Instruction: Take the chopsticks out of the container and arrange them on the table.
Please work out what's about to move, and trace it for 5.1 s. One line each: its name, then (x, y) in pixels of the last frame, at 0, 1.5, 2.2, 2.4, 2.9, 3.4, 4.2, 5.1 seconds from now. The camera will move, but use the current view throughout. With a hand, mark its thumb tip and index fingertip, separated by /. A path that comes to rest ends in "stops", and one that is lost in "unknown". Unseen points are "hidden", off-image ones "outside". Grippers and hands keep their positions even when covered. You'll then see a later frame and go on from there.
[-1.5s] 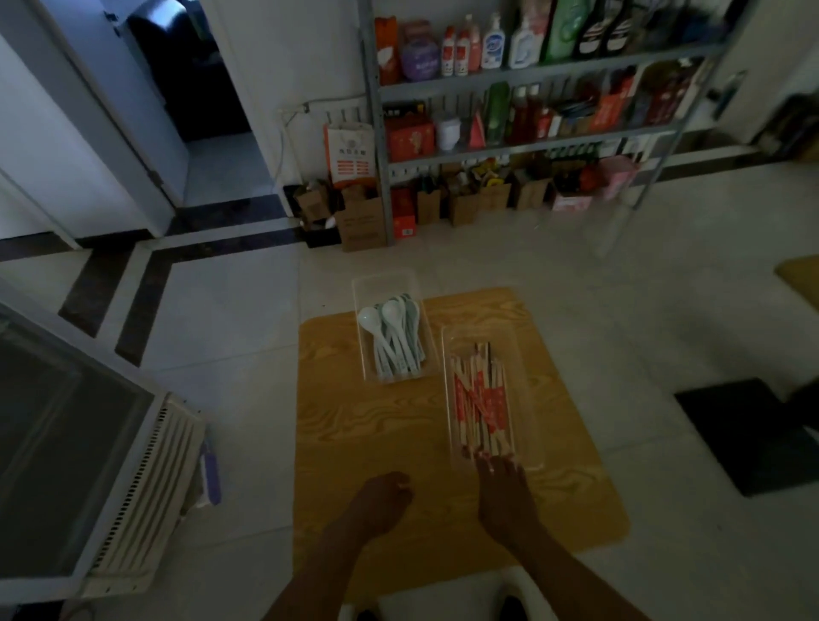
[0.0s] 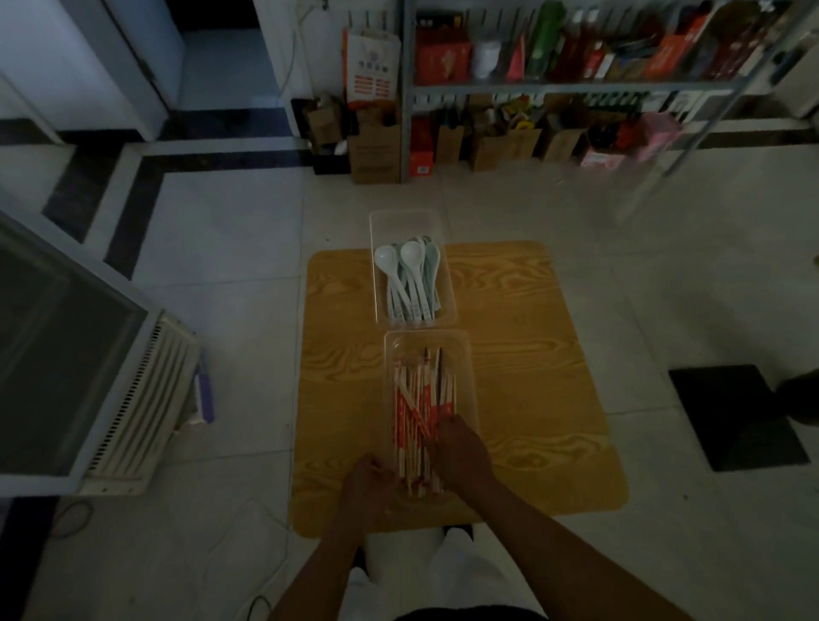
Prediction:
chopsticks in red-printed wrapper: (417, 420) (550, 416) (542, 413) stops
chopsticks in red-printed wrapper: hidden hidden hidden hidden (432, 403) (566, 400) (552, 413) (547, 414)
left hand: (391, 475)/(388, 472) (385, 450)/(383, 452) (390, 449)/(388, 455) (394, 470)/(388, 463) (401, 476)/(392, 464) (390, 452)/(386, 457) (396, 473)/(386, 456) (400, 496)/(386, 461)
right hand: (426, 434)/(436, 409) (555, 408)/(560, 415) (428, 411)/(428, 419) (440, 413)/(435, 418) (433, 406)/(438, 420) (569, 401)/(573, 404) (548, 386)/(550, 397) (425, 410)/(426, 418)

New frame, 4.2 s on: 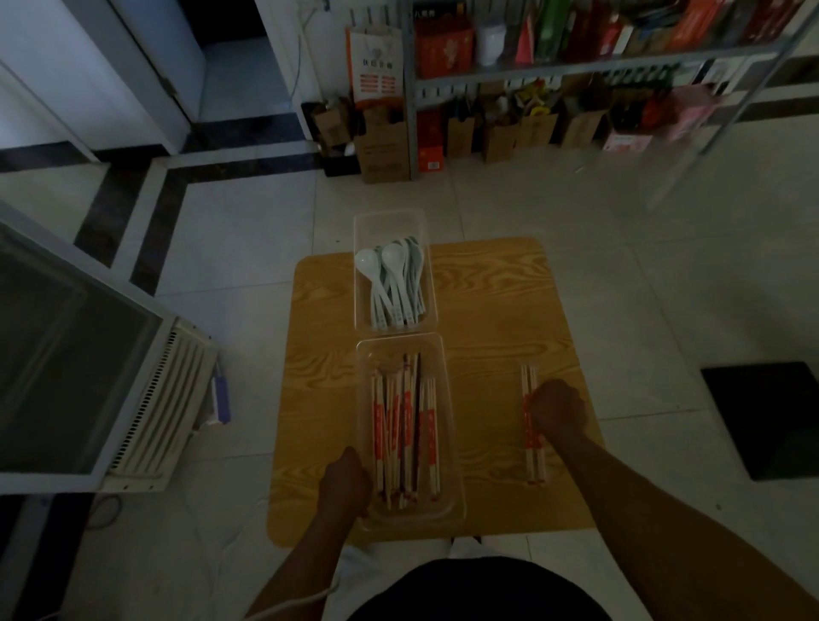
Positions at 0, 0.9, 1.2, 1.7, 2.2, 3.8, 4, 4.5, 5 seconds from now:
chopsticks in red-printed wrapper: (537, 423) (516, 419) stops
chopsticks in red-printed wrapper: hidden hidden (390, 419) (521, 360) (543, 422) (520, 415) stops
chopsticks in red-printed wrapper: hidden hidden hidden hidden hidden (397, 426) (396, 427) (503, 350) (548, 424)
left hand: (365, 484)/(356, 467) (367, 509)/(359, 471) (366, 514)/(359, 475) (369, 502)/(353, 477) (369, 506)/(351, 475) (366, 502)/(355, 474) (369, 508)/(355, 475) (371, 499)/(356, 477) (363, 478)/(362, 476)
right hand: (532, 394)/(534, 406) (398, 419)/(401, 427) (397, 435)/(409, 435) (527, 372)/(528, 378) (546, 430)/(548, 438) (396, 439)/(408, 437) (391, 438)/(409, 436) (498, 360)/(499, 364) (553, 422)/(555, 428)

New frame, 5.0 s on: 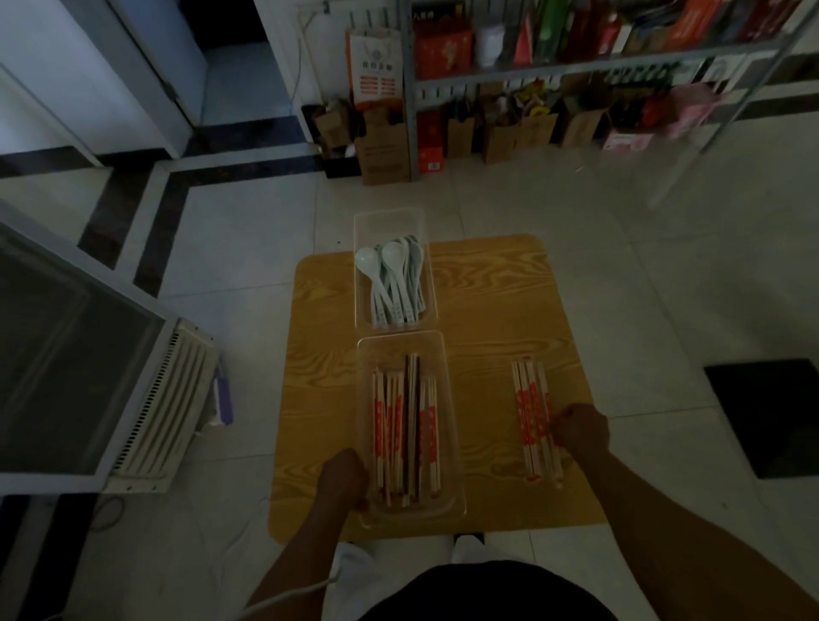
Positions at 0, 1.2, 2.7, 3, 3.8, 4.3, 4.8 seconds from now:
chopsticks in red-printed wrapper: (549, 420) (518, 412) stops
chopsticks in red-printed wrapper: hidden (398, 426) (543, 413) (527, 417) (520, 411) stops
dark chopstick: (417, 424) (417, 424) (417, 424) (417, 424) (417, 424) (411, 420) (418, 382)
left hand: (364, 475)/(363, 472) (368, 476)/(353, 471) (368, 481)/(355, 465) (378, 509)/(356, 469) (375, 492)/(359, 468) (372, 494)/(360, 471) (372, 487)/(360, 469)
right hand: (554, 418)/(556, 424) (400, 425)/(408, 437) (550, 424)/(548, 429) (530, 429)/(530, 430) (406, 419)/(409, 428) (408, 426)/(412, 432) (415, 395)/(424, 405)

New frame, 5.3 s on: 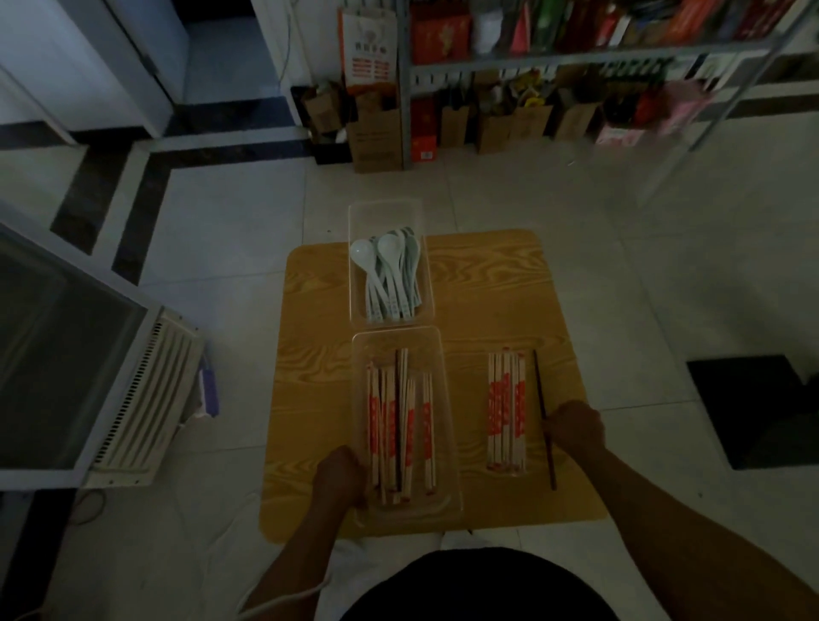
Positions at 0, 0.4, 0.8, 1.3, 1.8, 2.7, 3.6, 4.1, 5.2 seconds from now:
dark chopstick: (544, 417) (519, 411) stops
dark chopstick: (398, 417) (398, 417) (398, 417) (398, 417) (399, 420) (553, 407) (523, 409) stops
right hand: (548, 425)/(558, 432) (527, 420)/(527, 432) (526, 391)/(521, 407) (395, 419)/(399, 431) (392, 430)/(409, 431) (557, 424)/(557, 434) (537, 419)/(538, 430) (404, 410)/(406, 418) (408, 398)/(411, 409)

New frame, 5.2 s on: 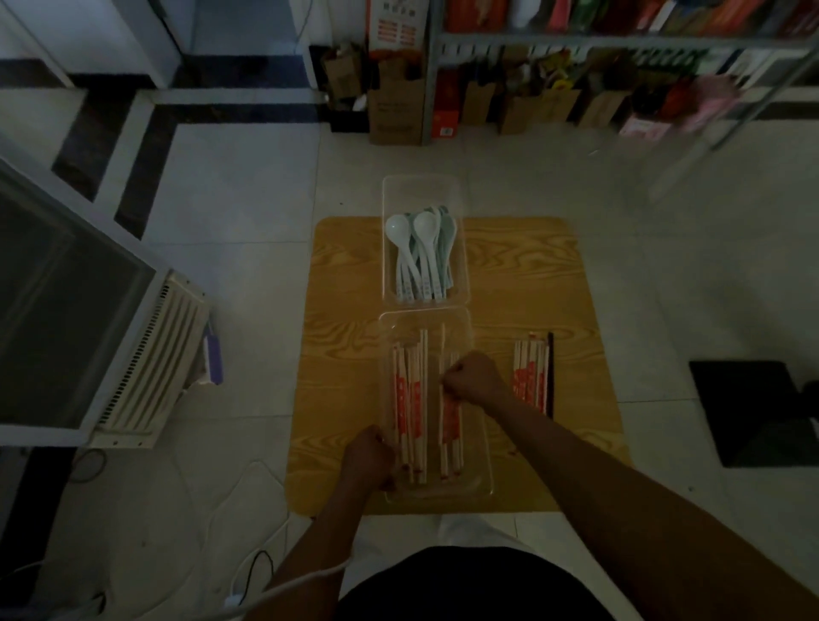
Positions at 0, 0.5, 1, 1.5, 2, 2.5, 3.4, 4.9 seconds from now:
short bamboo chopstick: (443, 397) (589, 412) (560, 412) stops
short bamboo chopstick: hidden hidden hidden hidden hidden (410, 416) (574, 393) (560, 409)
left hand: (400, 477)/(385, 447) (394, 459)/(390, 450) (393, 449)/(391, 447) (393, 448)/(392, 449) (395, 450)/(389, 448) (402, 470)/(389, 447) (393, 446)/(392, 448) (391, 447)/(390, 450)
right hand: (444, 380)/(447, 391) (590, 410)/(593, 420) (569, 411)/(567, 418) (544, 351)/(543, 363) (416, 396)/(419, 404) (407, 413)/(414, 413) (575, 383)/(581, 392) (547, 364)/(554, 369)

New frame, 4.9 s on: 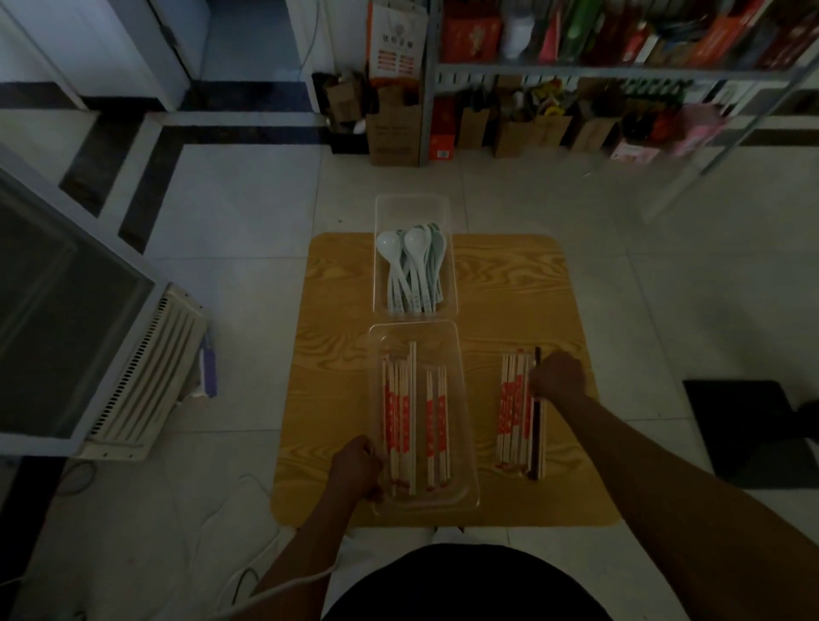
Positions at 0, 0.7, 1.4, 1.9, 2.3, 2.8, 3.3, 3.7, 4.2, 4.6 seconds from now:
long pale wooden chopstick: (415, 416) (413, 416) (429, 402) (573, 415) (552, 416) stops
long pale wooden chopstick: (411, 416) (411, 416) (411, 416) (411, 416) (411, 416) (411, 416) (411, 416) (411, 416) (413, 418) (423, 400)
left hand: (376, 458)/(374, 462) (381, 465)/(376, 462) (388, 479)/(374, 461) (381, 468)/(375, 466) (382, 469)/(376, 465) (376, 467)/(376, 465) (385, 472)/(374, 464) (379, 467)/(375, 464) (384, 477)/(374, 465) (387, 481)/(374, 464)
right hand: (531, 376)/(538, 382) (416, 413)/(421, 422) (434, 417)/(441, 420) (577, 424)/(581, 428) (556, 420)/(560, 426) (560, 409)/(563, 416) (425, 388)/(432, 401) (418, 415)/(422, 420) (403, 404)/(415, 417) (418, 409)/(427, 421)

